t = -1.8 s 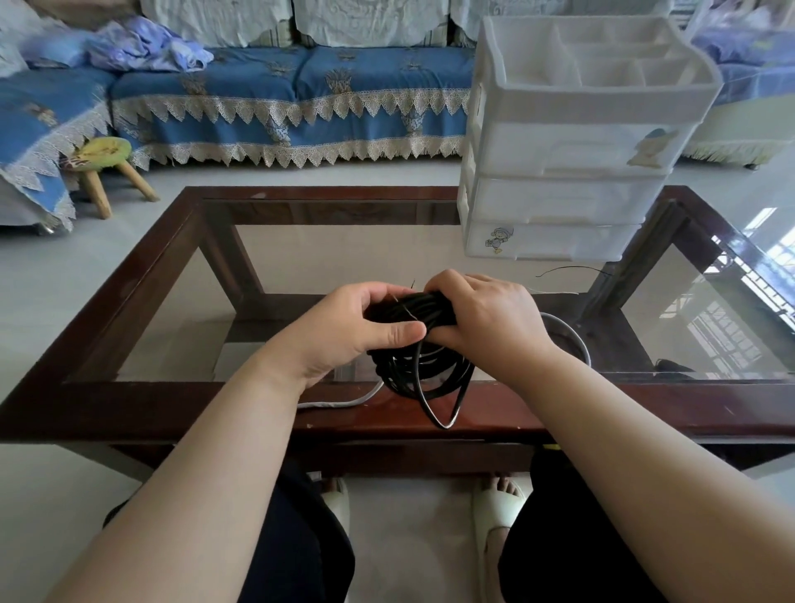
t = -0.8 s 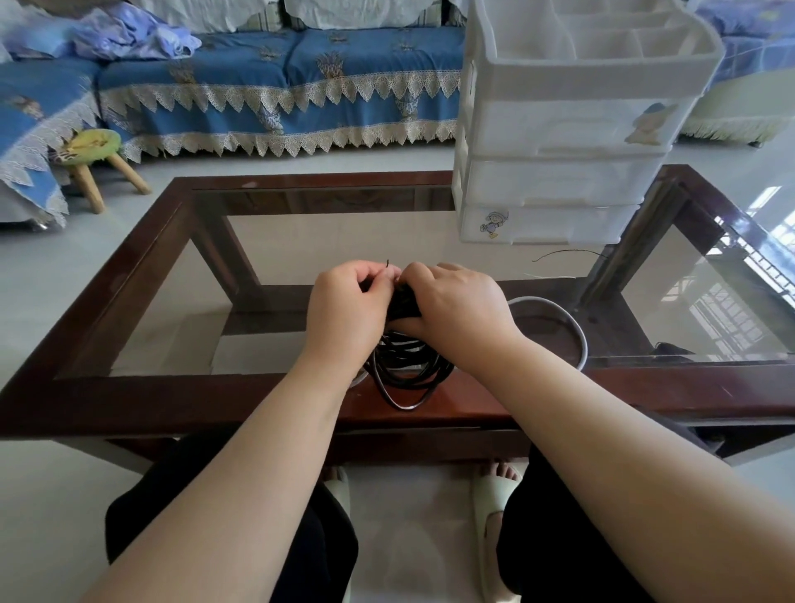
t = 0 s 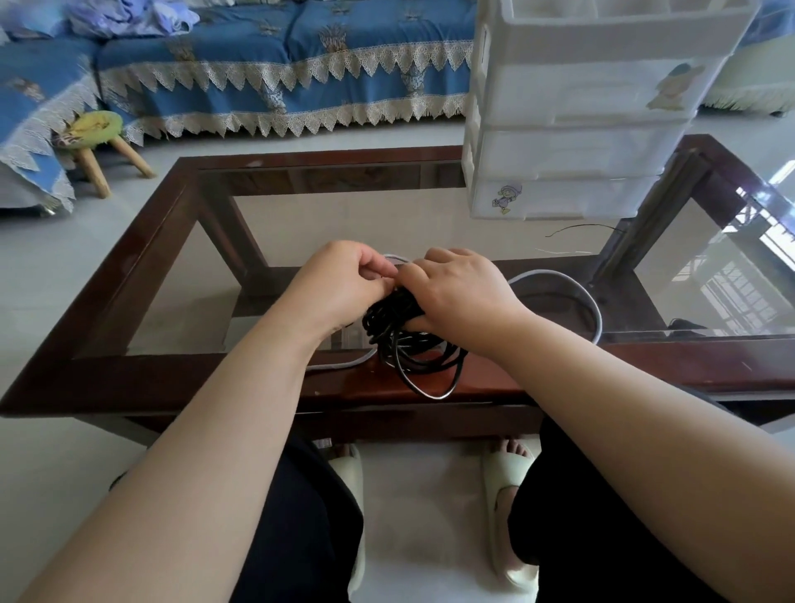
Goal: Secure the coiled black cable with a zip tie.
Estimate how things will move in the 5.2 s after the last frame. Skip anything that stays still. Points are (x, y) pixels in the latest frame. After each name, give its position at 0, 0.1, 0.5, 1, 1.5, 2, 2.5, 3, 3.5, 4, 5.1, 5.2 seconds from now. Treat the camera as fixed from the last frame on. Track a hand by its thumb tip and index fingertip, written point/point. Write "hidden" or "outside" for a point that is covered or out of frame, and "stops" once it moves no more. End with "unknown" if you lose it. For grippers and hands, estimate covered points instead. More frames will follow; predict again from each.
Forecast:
coiled black cable: (412, 336) (410, 337) (413, 348) (410, 360) (402, 385) (421, 354) (436, 354) (424, 359) (430, 344) (429, 355) (424, 344) (422, 346)
thin black tie: hidden hidden hidden hidden hidden (435, 299) (450, 302) (441, 286) (432, 269) (463, 271) (433, 264) hidden
left hand: (394, 275)/(401, 271) (386, 283)/(395, 291) (367, 289)/(381, 292) (394, 287)/(393, 301) (412, 279)/(416, 293) (418, 349)/(417, 309) (418, 355)/(421, 335) (418, 343)/(410, 324) (410, 333)/(426, 271) (412, 303)/(425, 268) (441, 267)/(439, 274) (431, 269)/(428, 299)
right hand: (409, 320)/(417, 279) (406, 324)/(411, 284) (405, 338)/(411, 296) (386, 357)/(396, 302) (374, 371)/(385, 343) (400, 320)/(410, 291) (414, 329)/(422, 300) (404, 356)/(422, 311) (396, 324)/(431, 291) (401, 314)/(413, 306) (415, 304)/(436, 289) (414, 305)/(439, 286)

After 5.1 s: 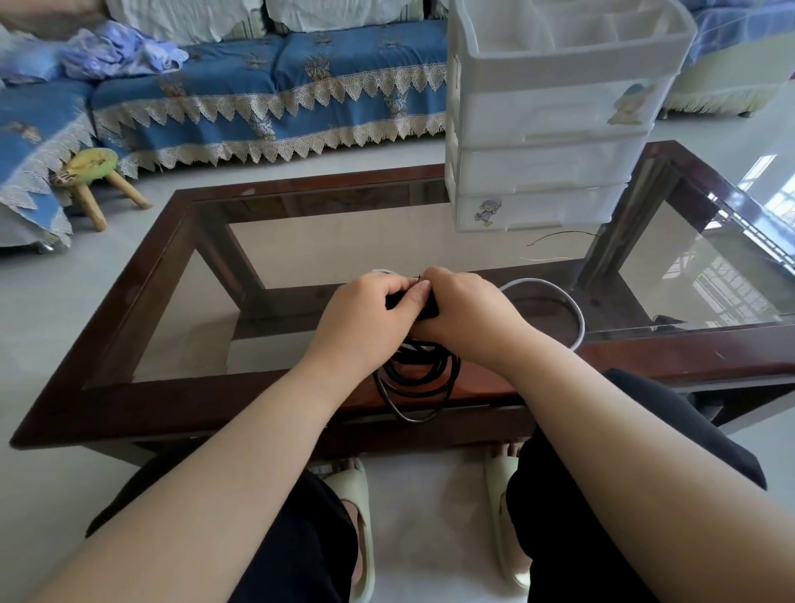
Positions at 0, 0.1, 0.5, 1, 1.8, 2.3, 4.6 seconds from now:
coiled black cable: (416, 352) (414, 354) (420, 364) (423, 373) (466, 416) (486, 429) hidden
left hand: (427, 279)/(426, 286) (418, 282)/(417, 309) (390, 287)/(399, 286) (391, 307)/(387, 325) (442, 334)/(413, 355) (462, 339)/(430, 368) (465, 233)/(473, 244)
right hand: (406, 315)/(425, 299) (405, 316)/(426, 297) (408, 322)/(416, 296) (413, 333)/(416, 313) (426, 371)/(434, 371) (441, 390)/(443, 387) unknown

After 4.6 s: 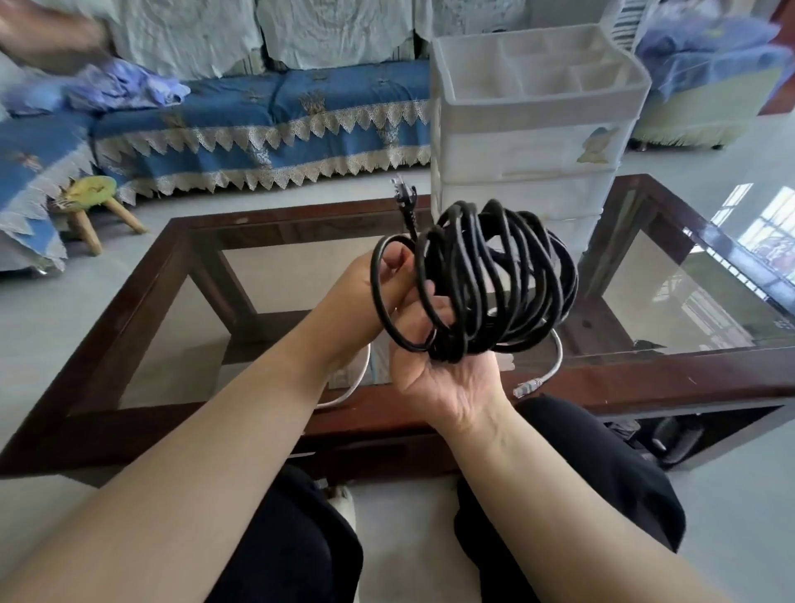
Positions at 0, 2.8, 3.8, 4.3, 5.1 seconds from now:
coiled black cable: hidden (471, 408) (437, 456) (434, 436) (429, 402)
left hand: (437, 265)/(443, 276) (433, 332)/(423, 326) (423, 375)/(424, 379) unknown

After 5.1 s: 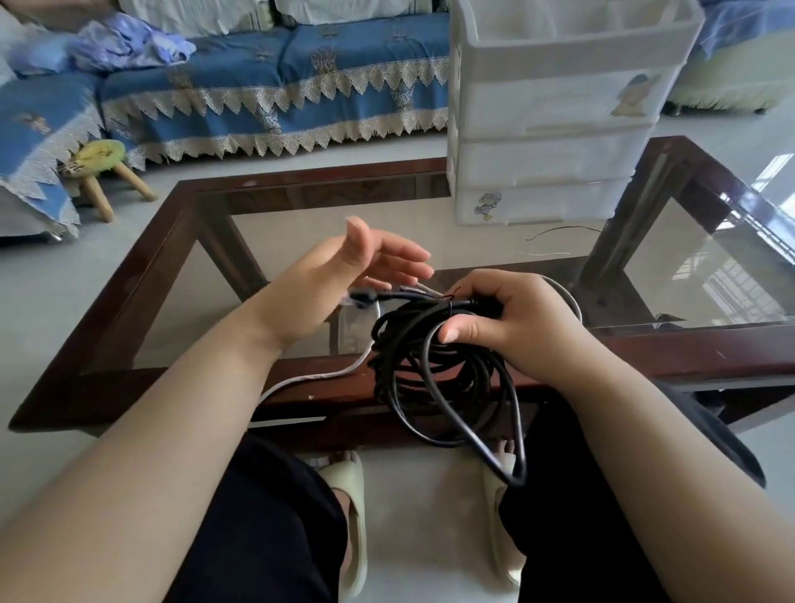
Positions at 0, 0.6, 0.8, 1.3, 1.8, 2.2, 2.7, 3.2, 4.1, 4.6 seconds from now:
coiled black cable: (441, 367) (434, 358) (426, 372) (450, 263) (453, 269) (442, 273) (442, 297) (435, 289) (443, 297) (451, 275)
thin black tie: (563, 226) (563, 226) (563, 226) (563, 226) (563, 226) (563, 226) (563, 226) (563, 226) (563, 226) (547, 228)
left hand: (381, 226)/(432, 261) (431, 330)/(459, 269) (426, 331)/(469, 264) (459, 266)/(354, 227) (436, 275)/(437, 262) (430, 255)/(420, 259) (432, 279)/(422, 272) (403, 298)/(409, 271) (436, 309)/(435, 298) (449, 273)/(444, 258)
right hand: (431, 329)/(441, 312) (422, 325)/(439, 312) (427, 356)/(433, 342) (458, 271)/(460, 277) (451, 285)/(444, 288) (435, 292)/(465, 260) (426, 318)/(429, 243) (429, 307)/(435, 279) (445, 300)/(449, 295) (560, 212)/(557, 205)

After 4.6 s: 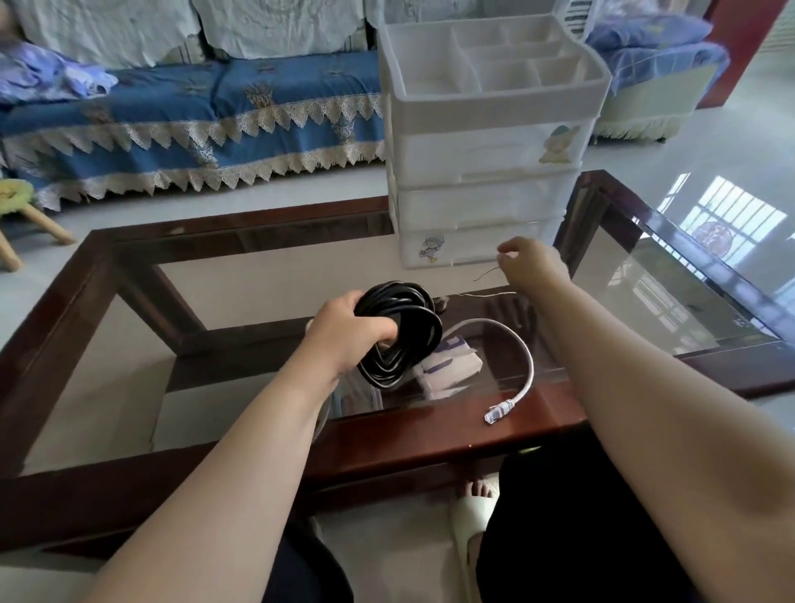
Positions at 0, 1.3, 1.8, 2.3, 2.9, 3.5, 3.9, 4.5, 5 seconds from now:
coiled black cable: (399, 333) (396, 339) (410, 363) (404, 366) (413, 341) (405, 331) (395, 335) (402, 343) (413, 356)
thin black tie: (492, 269) (376, 270) (420, 294) (434, 304) (403, 294) (367, 284) (380, 280) (379, 295) hidden
left hand: (395, 333)/(390, 314) (411, 272)/(404, 309) (436, 332)/(427, 338) (429, 333)/(420, 338) (426, 311)/(405, 289) (386, 281)/(405, 276) (378, 287)/(392, 282) (384, 298)/(384, 298) (384, 297)/(375, 308)
right hand: (502, 253)/(500, 245) (399, 305)/(410, 328) (403, 358)/(392, 324) (396, 336)/(397, 307) (401, 324)/(403, 289) (390, 335)/(406, 287) (381, 353)/(388, 291) (388, 362)/(389, 295) (397, 368)/(397, 306)

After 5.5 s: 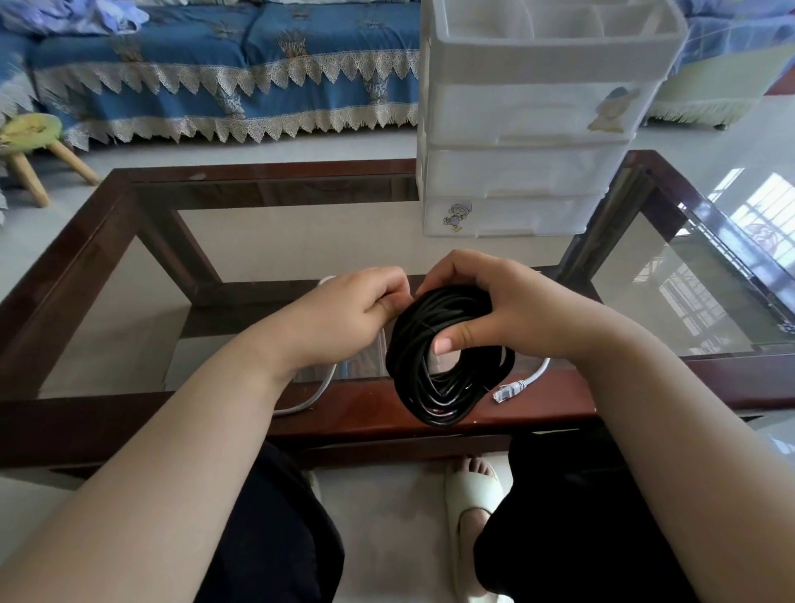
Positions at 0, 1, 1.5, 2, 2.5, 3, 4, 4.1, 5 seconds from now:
coiled black cable: (447, 353) (447, 321) (441, 318) (431, 319) (423, 318) (430, 319) (425, 335) (425, 339) (434, 320)
thin black tie: hidden (438, 272) (425, 246) (402, 229) (405, 252) (410, 255) hidden hidden (411, 269)
left hand: (412, 294)/(400, 318) (449, 309)/(437, 278) (428, 252)/(436, 254) (408, 238)/(412, 269) (409, 259)/(420, 271) (412, 263)/(425, 265) (413, 240)/(406, 301) (419, 248)/(408, 305) (417, 276)/(438, 283)
right hand: (428, 344)/(419, 294) (434, 303)/(439, 262) (429, 272)/(435, 250) (413, 260)/(443, 267) (405, 291)/(439, 228) (408, 286)/(427, 268) (406, 286)/(422, 282) (402, 301)/(421, 286) (406, 327)/(422, 251)

